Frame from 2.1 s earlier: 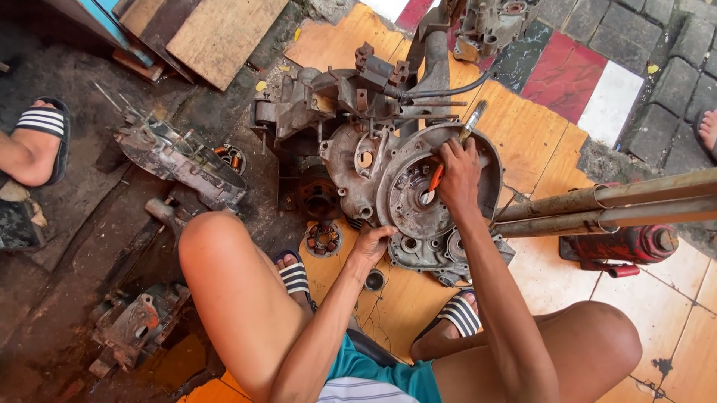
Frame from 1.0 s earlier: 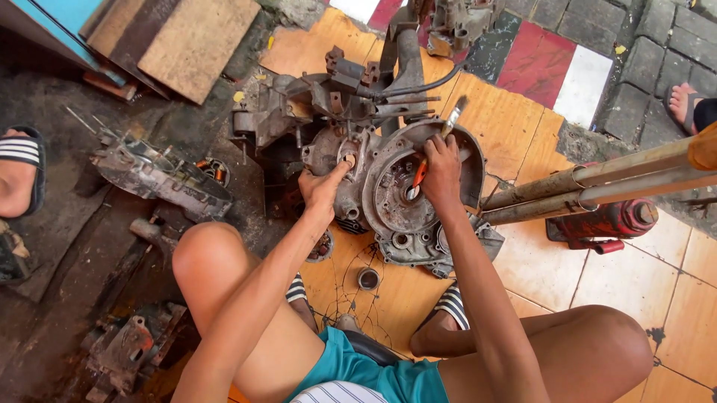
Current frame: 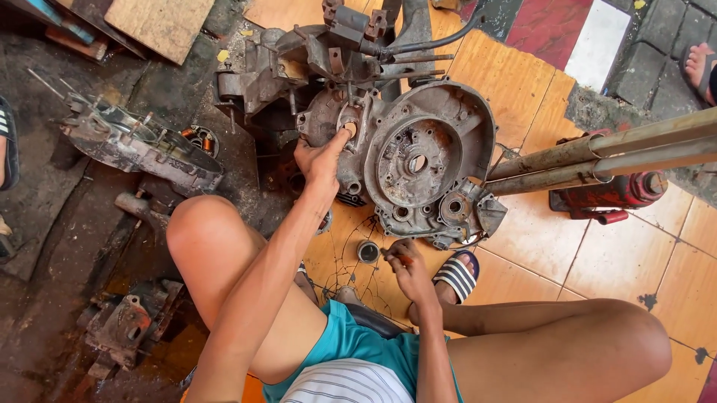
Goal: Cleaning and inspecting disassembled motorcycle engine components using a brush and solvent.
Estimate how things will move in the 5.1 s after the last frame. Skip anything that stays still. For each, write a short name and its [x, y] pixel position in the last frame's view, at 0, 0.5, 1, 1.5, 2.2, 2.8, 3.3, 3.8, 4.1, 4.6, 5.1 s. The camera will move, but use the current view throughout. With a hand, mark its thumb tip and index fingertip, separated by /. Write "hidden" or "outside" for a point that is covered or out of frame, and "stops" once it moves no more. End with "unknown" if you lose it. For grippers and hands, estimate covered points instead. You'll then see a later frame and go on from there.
orange-handled paintbrush: [392, 255] [378, 252] [391, 253] [450, 190] [444, 152] [439, 144] [432, 152] [431, 162] [424, 156] [414, 174] [414, 193]
right hand: [389, 257]/[389, 266] [374, 250]/[376, 252] [391, 249]/[387, 250] [443, 180]/[438, 177] [430, 137]/[426, 138] [425, 141]/[419, 138] [418, 146]/[412, 142] [413, 157]/[408, 155] [417, 157]/[412, 154] [405, 175]/[398, 173] [408, 194]/[402, 194]

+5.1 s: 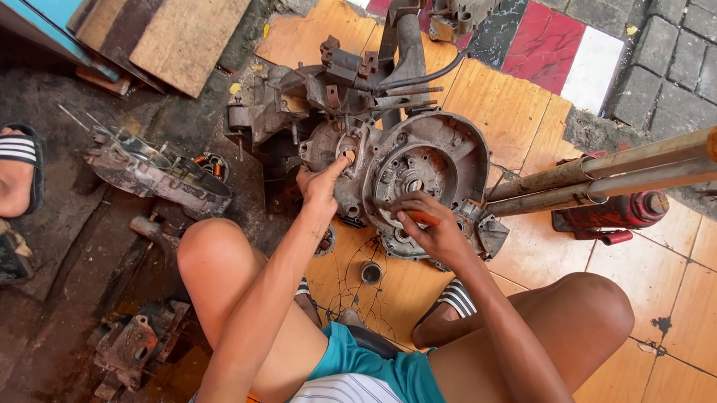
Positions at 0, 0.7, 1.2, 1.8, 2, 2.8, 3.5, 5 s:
orange-handled paintbrush: [406, 213] [411, 224] [414, 219] [417, 182] [444, 151] [441, 150] [436, 153] [470, 149]
right hand: [400, 214]/[394, 214] [403, 227]/[399, 226] [404, 223]/[404, 229] [405, 181]/[401, 179] [442, 143]/[432, 142] [424, 142]/[419, 142] [423, 148]/[420, 149] [462, 144]/[459, 142]

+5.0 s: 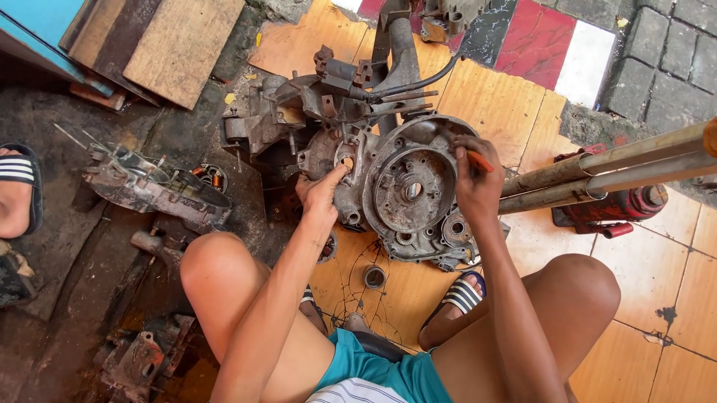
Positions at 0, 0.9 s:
orange-handled paintbrush: [466, 151] [439, 188]
right hand: [458, 146]/[455, 145] [433, 178]/[422, 181]

